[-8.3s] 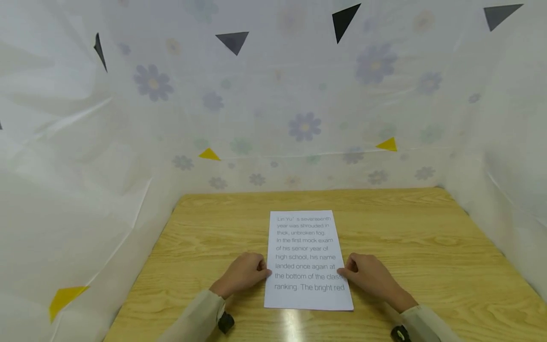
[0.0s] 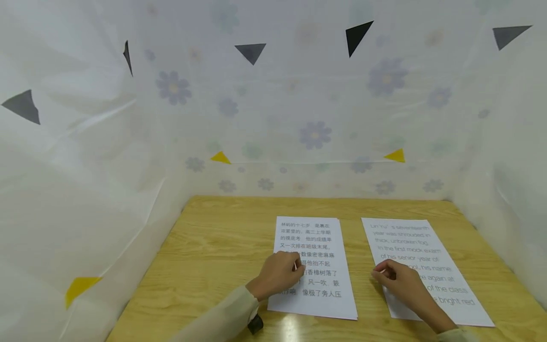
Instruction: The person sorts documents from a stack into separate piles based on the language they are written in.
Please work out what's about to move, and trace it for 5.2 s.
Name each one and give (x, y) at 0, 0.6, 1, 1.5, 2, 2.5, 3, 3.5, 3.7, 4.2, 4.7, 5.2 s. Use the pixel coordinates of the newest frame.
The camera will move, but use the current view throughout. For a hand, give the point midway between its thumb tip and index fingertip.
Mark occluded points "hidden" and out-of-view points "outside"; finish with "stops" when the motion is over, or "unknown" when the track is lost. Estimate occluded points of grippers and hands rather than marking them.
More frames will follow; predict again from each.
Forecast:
white sheet with Chinese text: (310, 263) (310, 263) (310, 263) (310, 263) (309, 264) (309, 264) (310, 262) (316, 260) (316, 258) (317, 255) (315, 254) (305, 249)
left hand: (304, 270) (280, 271) (269, 272) (272, 275) (273, 276) (273, 276) (274, 277) (273, 276) (274, 273) (283, 270) (282, 267) (272, 262)
right hand: (375, 272) (360, 277) (357, 281) (353, 283) (350, 285) (350, 284) (350, 282) (357, 277) (359, 274) (359, 272) (356, 273) (344, 268)

